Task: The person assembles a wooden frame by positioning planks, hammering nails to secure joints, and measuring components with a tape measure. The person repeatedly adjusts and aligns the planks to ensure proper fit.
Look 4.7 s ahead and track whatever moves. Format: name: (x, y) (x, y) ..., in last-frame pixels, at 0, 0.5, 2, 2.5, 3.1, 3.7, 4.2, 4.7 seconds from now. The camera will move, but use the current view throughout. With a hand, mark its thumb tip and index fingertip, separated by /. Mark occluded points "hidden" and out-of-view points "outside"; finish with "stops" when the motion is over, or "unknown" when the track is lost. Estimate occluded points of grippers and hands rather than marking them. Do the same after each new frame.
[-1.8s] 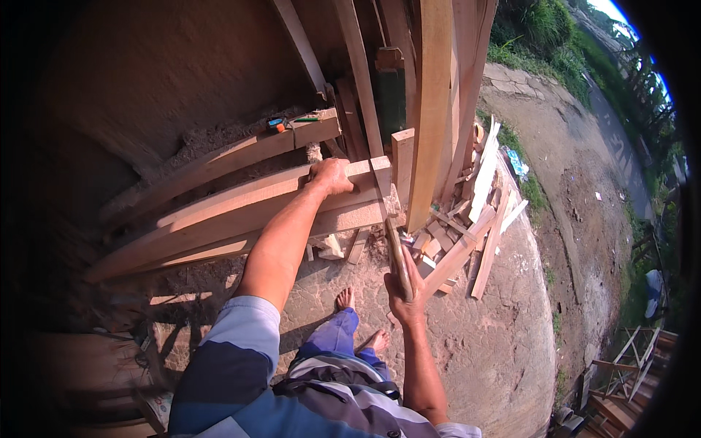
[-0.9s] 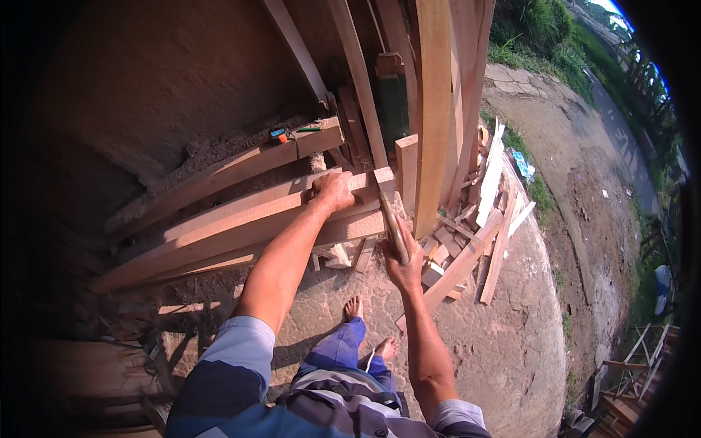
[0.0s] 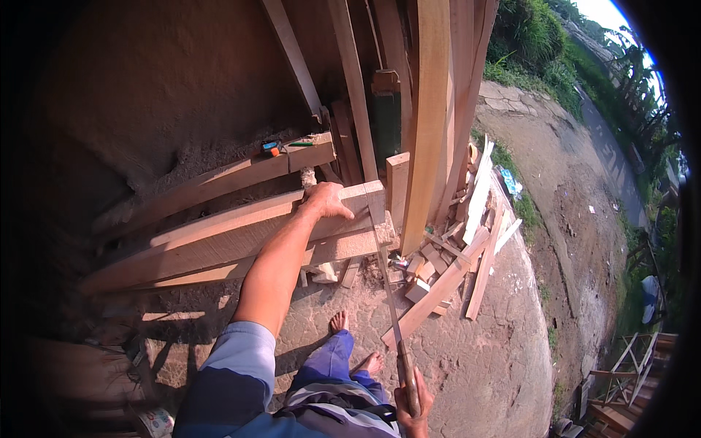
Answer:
hand saw with wooden handle: (392, 310) (388, 281) (375, 219) (376, 223) (374, 225) (375, 225) (379, 231) (387, 266)
right hand: (397, 387)/(414, 366) (391, 344)/(407, 319) (380, 264)/(392, 238) (373, 252)/(384, 225) (374, 252)/(384, 225) (373, 253)/(383, 226) (375, 259)/(386, 233) (387, 307)/(400, 283)

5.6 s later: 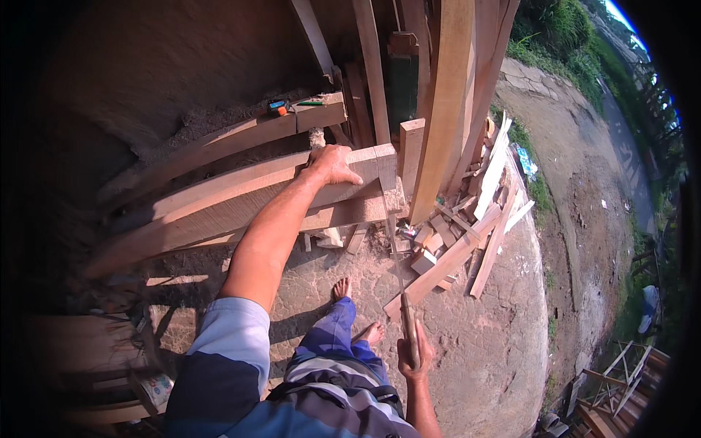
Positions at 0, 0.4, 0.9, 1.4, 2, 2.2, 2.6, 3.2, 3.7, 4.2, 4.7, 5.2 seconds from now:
hand saw with wooden handle: (401, 279) (386, 206) (384, 205) (390, 214) (391, 226) (397, 247) (429, 207) (409, 157) (405, 161) (392, 145) (389, 156) (371, 136)
long smooth wooden plank: (241, 208) (238, 211) (237, 206) (238, 211) (238, 210) (236, 210) (227, 218) (202, 240) (178, 236) (190, 227) (206, 239) (220, 249)
left hand: (358, 184)/(348, 163) (357, 183)/(349, 161) (356, 183)/(348, 158) (357, 187)/(345, 165) (358, 185)/(347, 163) (358, 184)/(345, 161) (367, 192)/(355, 169) (391, 182)/(390, 165) (165, 227)/(152, 241) (190, 196)/(167, 219) unknown
right hand: (401, 339)/(416, 319) (381, 233)/(396, 205) (381, 233)/(394, 205) (389, 249)/(402, 223) (390, 267)/(404, 243) (393, 288)/(410, 266) (407, 230)/(427, 210) (401, 153)/(415, 152) (410, 152)/(427, 151) (397, 138)/(410, 132) (400, 148)/(412, 142) (409, 183)/(423, 174)

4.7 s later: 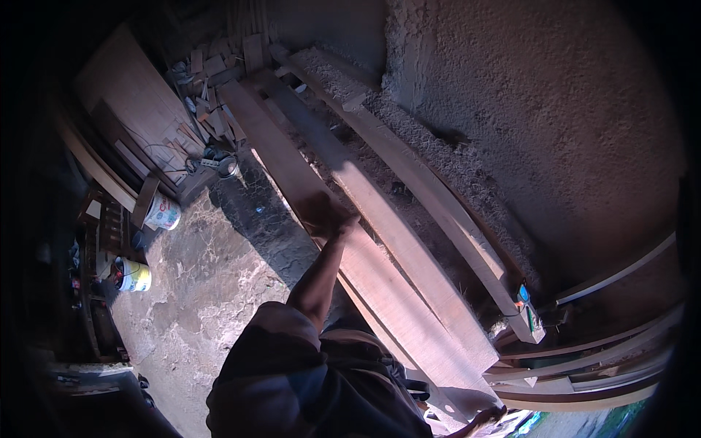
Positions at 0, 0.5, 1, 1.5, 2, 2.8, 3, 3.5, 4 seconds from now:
hand saw with wooden handle: (499, 412) (510, 426) (527, 355) (437, 205) (445, 201) stops
long smooth wooden plank: (364, 275) (366, 283) (369, 281) (347, 258) (341, 245) (381, 302) (364, 277) (349, 257) (347, 246)
long rough-edged wooden plank: (375, 210) (375, 210) (375, 210) (375, 210) (375, 210) (390, 254) (375, 238) (386, 209) (393, 216)
right hand: (508, 404)/(514, 408) outside (436, 406)/(457, 395) (459, 275)/(453, 266) (471, 259)/(466, 239) (495, 350)/(491, 358) (486, 353)/(485, 356) (499, 351)/(495, 350) (505, 360)/(498, 363)

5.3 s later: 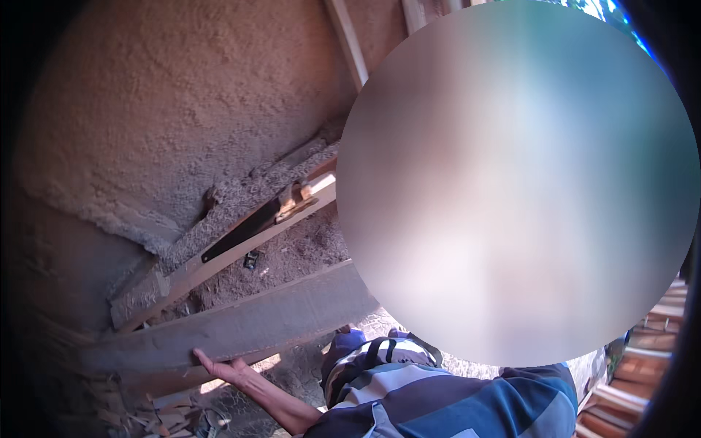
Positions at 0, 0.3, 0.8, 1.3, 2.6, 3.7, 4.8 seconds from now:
long rough-edged wooden plank: (279, 318) (386, 297) (426, 324) (397, 347) (241, 396) (223, 365) (232, 347)
left hand: (193, 350)/(196, 338) (210, 375)/(202, 357) (234, 420)/(213, 389) (232, 436)/(213, 409) (283, 401)/(285, 374) (227, 352)/(241, 337) (195, 343)/(191, 356)
right hand: (514, 213)/(511, 207) (528, 234)/(521, 227) (545, 239)/(551, 242) (517, 254)/(533, 247) (406, 351)/(401, 335) (332, 320)/(333, 303) (270, 338)/(266, 319)

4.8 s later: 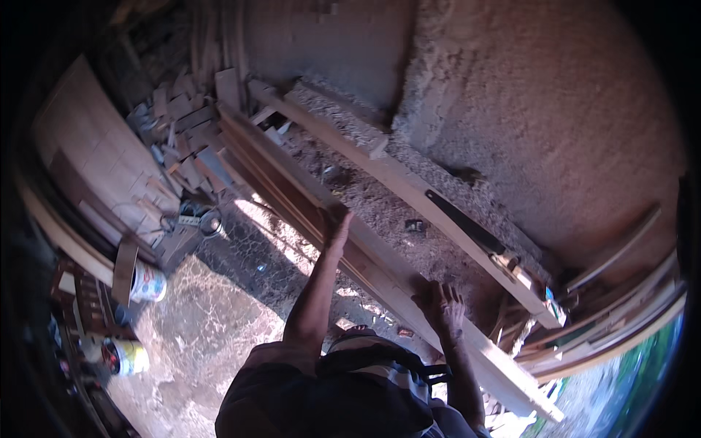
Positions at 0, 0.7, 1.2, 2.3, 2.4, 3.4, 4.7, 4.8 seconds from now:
long rough-edged wooden plank: (378, 261) (452, 329) (468, 347) (472, 352) (473, 352) (467, 351) (463, 336) (464, 337)
thin strip of bark: hidden hidden (526, 399) (536, 414) (536, 413) (534, 416) hidden hidden
left hand: (350, 211)/(321, 205) (396, 239)/(386, 206) (482, 368)/(502, 346) (481, 365)/(493, 347) (481, 365)/(493, 347) (481, 364)/(493, 347) (482, 333)/(472, 319) (482, 331)/(471, 318)
right hand: (415, 301)/(432, 291) (434, 319)/(455, 299) (530, 398)/(521, 400) (545, 423)/(534, 417) (548, 424)/(538, 419) (543, 437)/outside (523, 371)/(526, 358) (518, 371)/(525, 358)

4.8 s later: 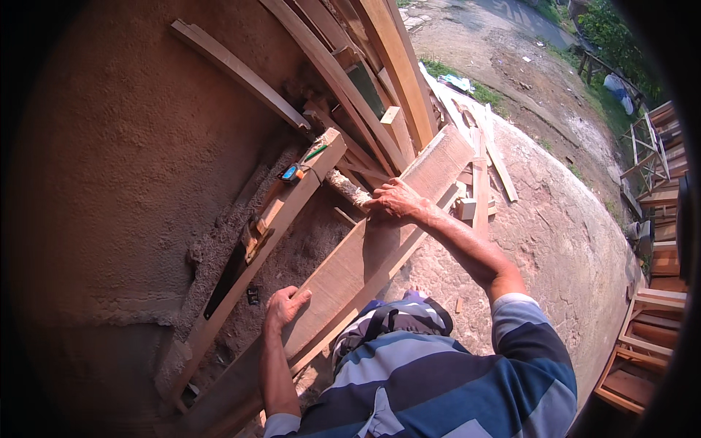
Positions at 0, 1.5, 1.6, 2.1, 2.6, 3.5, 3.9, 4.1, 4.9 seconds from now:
long smooth wooden plank: (326, 334) (326, 334) (326, 334) (276, 383) (278, 385) (318, 342) stops
long rough-edged wooden plank: (337, 283) (255, 358) (253, 361) (251, 365) (261, 364) (310, 307) stops
blue and orange tape measure: (291, 173) (291, 173) (291, 173) (291, 173) (291, 173) (300, 172) (267, 222) (262, 281) (395, 267)
left hand: (310, 294)/(301, 299) (280, 354)/(278, 384) (279, 354)/(280, 384) (282, 374)/(299, 368) (294, 374)/(303, 372) (291, 409)/(298, 411) (251, 382)/(246, 381) (254, 342)/(256, 335) (214, 409)/(217, 409)
right hand: (380, 214)/(364, 207) (325, 258)/(341, 247) (315, 269)/(327, 260) (297, 298)/(307, 288) (300, 296)/(306, 292) (305, 188)/(284, 174) (268, 239)/(263, 212) (274, 298)/(255, 273) (425, 221)/(413, 220)

